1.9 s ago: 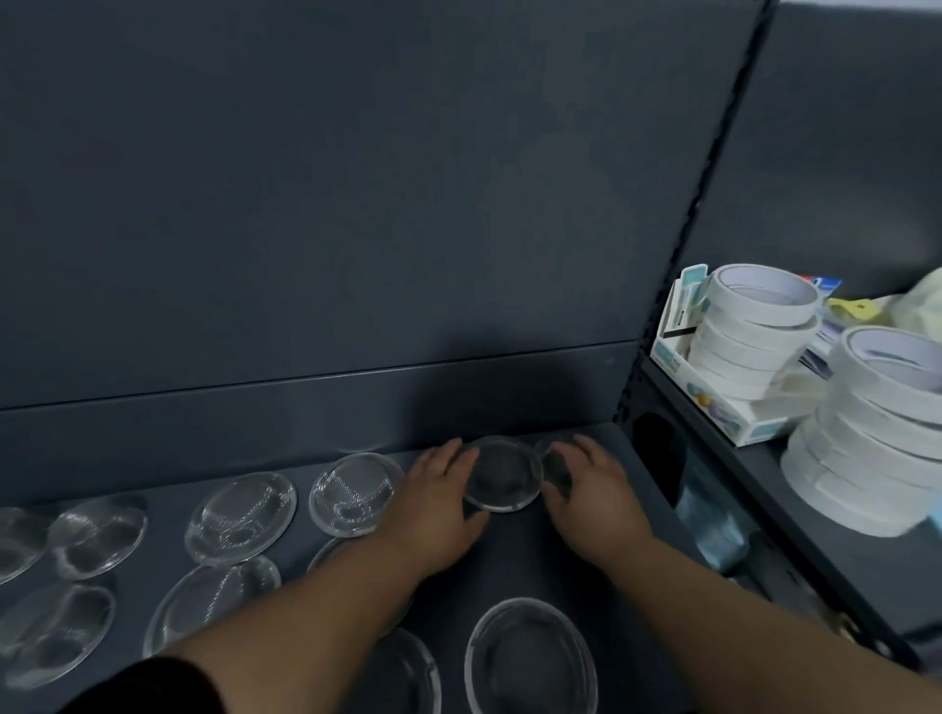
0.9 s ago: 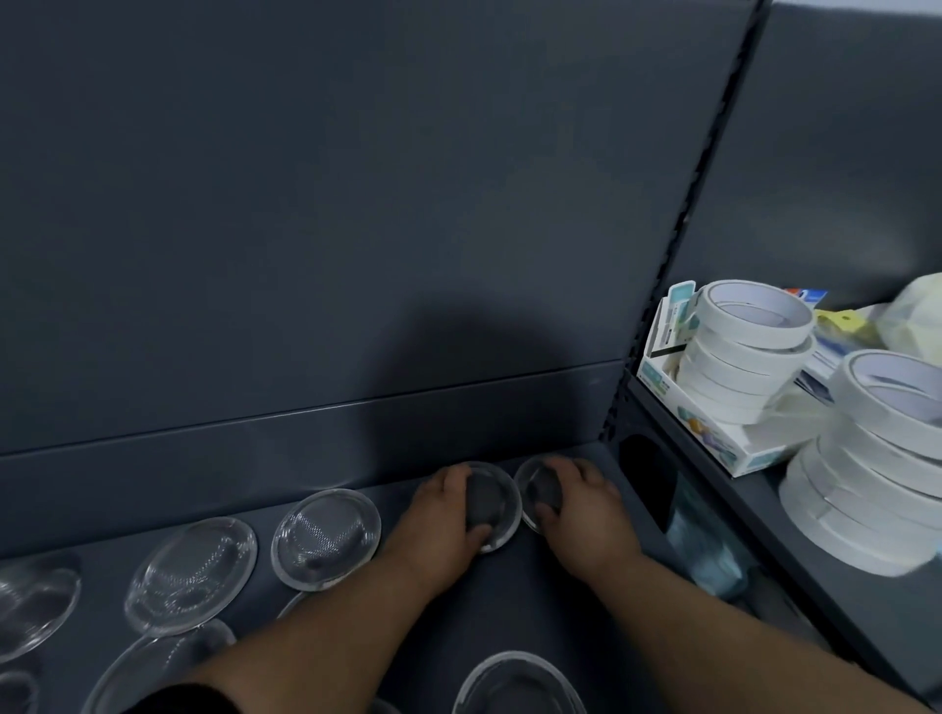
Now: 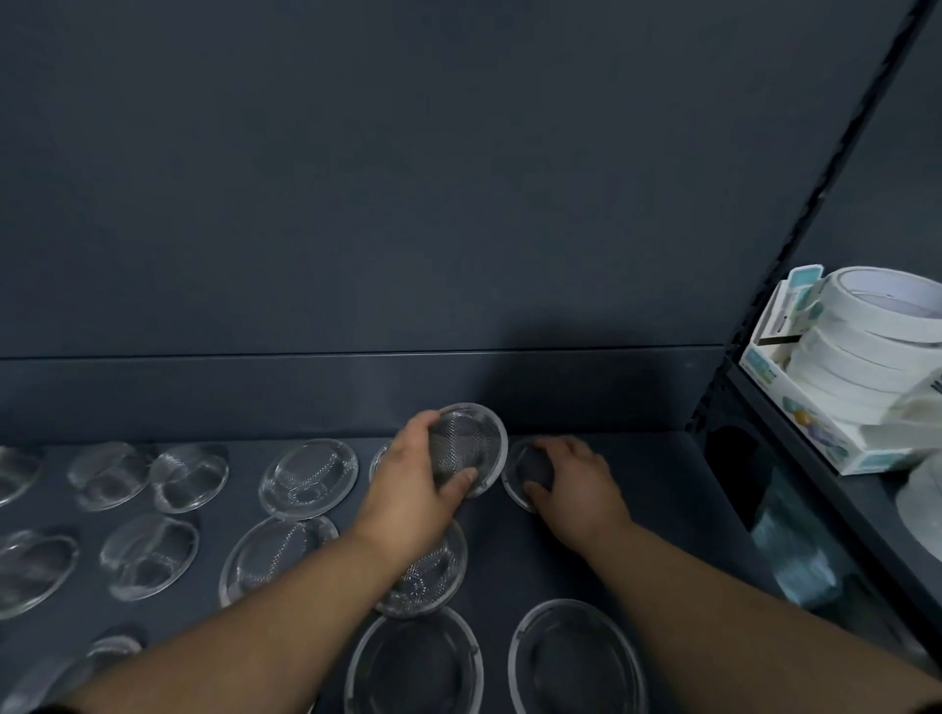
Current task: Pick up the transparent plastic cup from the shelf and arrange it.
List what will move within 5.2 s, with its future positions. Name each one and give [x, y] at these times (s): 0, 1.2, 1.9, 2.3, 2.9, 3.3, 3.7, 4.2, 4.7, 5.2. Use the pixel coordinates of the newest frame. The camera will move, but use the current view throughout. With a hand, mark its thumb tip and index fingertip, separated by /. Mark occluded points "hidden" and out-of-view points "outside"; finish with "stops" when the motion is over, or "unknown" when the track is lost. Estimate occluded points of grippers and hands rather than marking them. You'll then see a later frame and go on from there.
medium clear wide-rimmed dish: [464, 449] [564, 548] stops
large clear wide-rimmed dish: [414, 673] [414, 673] [414, 673] [414, 673] [414, 673] [414, 673] [414, 673] [422, 678] [434, 694] [429, 698]
left hand: [472, 464]/[439, 404] [581, 565]/[555, 491] [549, 572]/[526, 506] [518, 505]/[506, 455] [507, 499]/[512, 454] [402, 537]/[414, 510] [394, 606]/[398, 531] [393, 628]/[397, 589] [404, 615]/[397, 575] [397, 498]/[396, 453]
right hand: [526, 480]/[533, 434] [607, 532]/[604, 531] [605, 550]/[593, 517] [585, 504]/[567, 463] [586, 497]/[568, 457] [496, 561]/[485, 532] [445, 593]/[428, 539] [454, 615]/[442, 580] [456, 584]/[452, 553] [452, 500]/[437, 457]

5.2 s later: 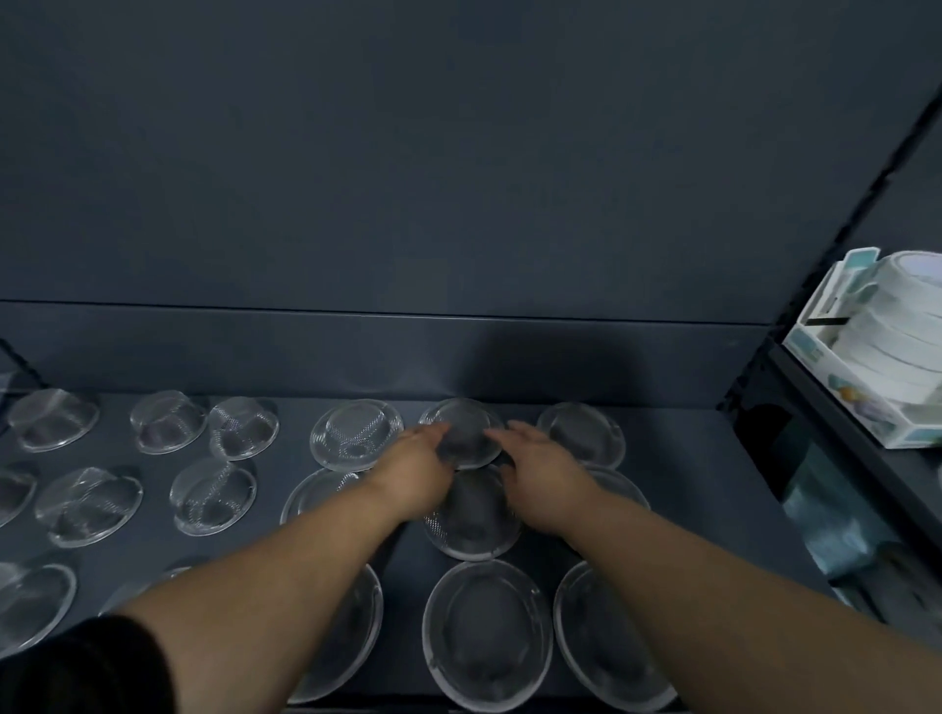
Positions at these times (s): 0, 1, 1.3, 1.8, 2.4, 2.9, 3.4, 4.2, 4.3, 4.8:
left hand: [449, 454]/[444, 413] [302, 555]/[305, 503] [304, 613]/[299, 535] [321, 514]/[306, 444] [354, 524]/[342, 428] [357, 518]/[343, 427] [347, 642]/[345, 521] [339, 665]/[343, 557] [340, 669]/[342, 558] [252, 625]/[243, 537]
right hand: [501, 459]/[485, 419] [375, 552]/[375, 503] [330, 610]/[337, 555] [349, 540]/[355, 488] [391, 462]/[370, 419] [400, 460]/[384, 414] [389, 557]/[406, 487] [428, 648]/[458, 570] [434, 646]/[460, 568] [326, 658]/[364, 563]

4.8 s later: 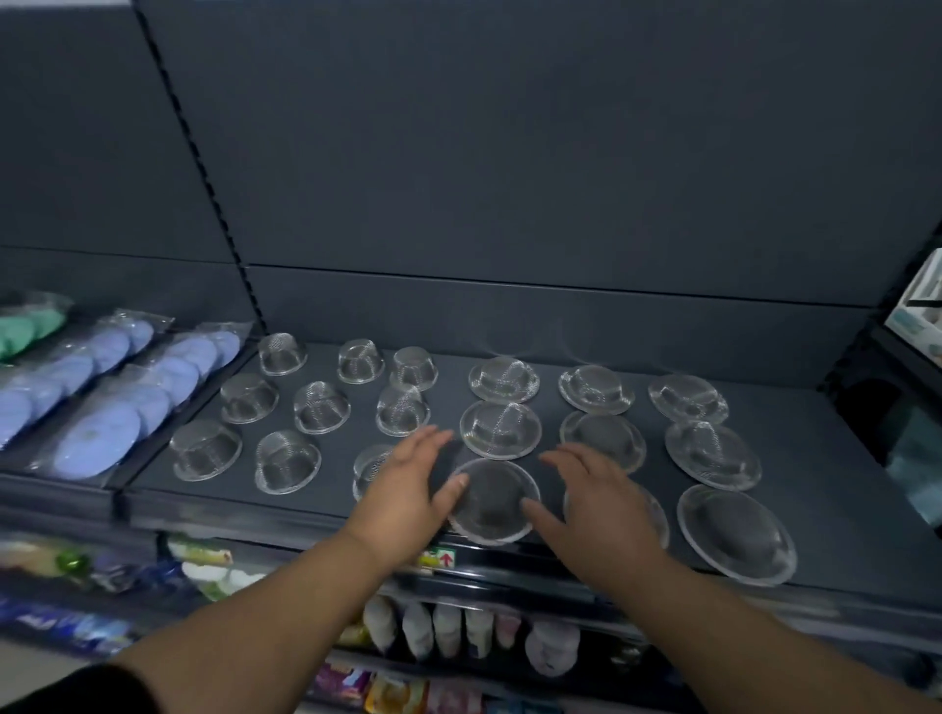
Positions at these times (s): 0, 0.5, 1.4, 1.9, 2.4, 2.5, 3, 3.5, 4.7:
large clear cup: [383, 473] [373, 475] [379, 500] stops
large clear cup: [287, 461] [287, 465] [289, 485] stops
left hand: [465, 470]/[451, 418] [284, 472]/[295, 413] [305, 416]/[311, 373] [331, 414]/[340, 374] [340, 371]/[341, 335] [345, 365]/[350, 327] [353, 366]/[371, 341] [352, 359]/[360, 333] [217, 458]/[224, 422]
right hand: [520, 494]/[537, 444] [338, 482]/[364, 424] [364, 433]/[386, 392] [386, 421]/[388, 380] [400, 374]/[407, 347] [402, 372]/[405, 341] [421, 364]/[411, 342] [414, 359]/[419, 330] [258, 438]/[282, 423]

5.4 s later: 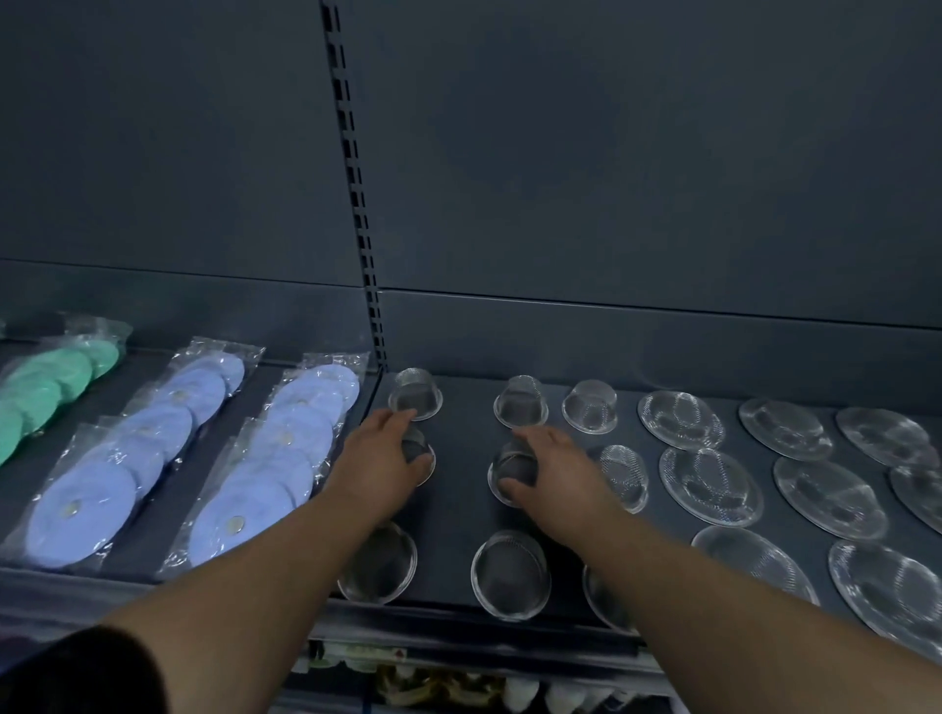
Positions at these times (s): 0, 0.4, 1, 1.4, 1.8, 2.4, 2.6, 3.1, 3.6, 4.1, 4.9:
large clear wide-rimmed dish: [754, 580] [754, 580] [754, 580] [754, 580] [754, 580] [754, 580] [754, 580] [754, 580] [754, 580] [750, 581] [777, 594]
left hand: [428, 451]/[412, 403] [431, 446]/[411, 403] [424, 389]/[414, 358] [418, 390]/[414, 357] [547, 456]/[525, 406] [541, 472]/[531, 422] [572, 486]/[558, 438] [591, 588]/[570, 532] [562, 560]/[558, 515] [672, 604]/[657, 522] [686, 624]/[650, 519]
right hand: [502, 477]/[512, 425] [495, 470]/[511, 419] [521, 406]/[522, 373] [518, 405]/[516, 370] [573, 418]/[572, 392] [603, 458]/[612, 422] [610, 472]/[621, 433] [605, 570]/[612, 510] [630, 623]/[626, 509] [735, 598]/[734, 526] [745, 605]/[746, 517]

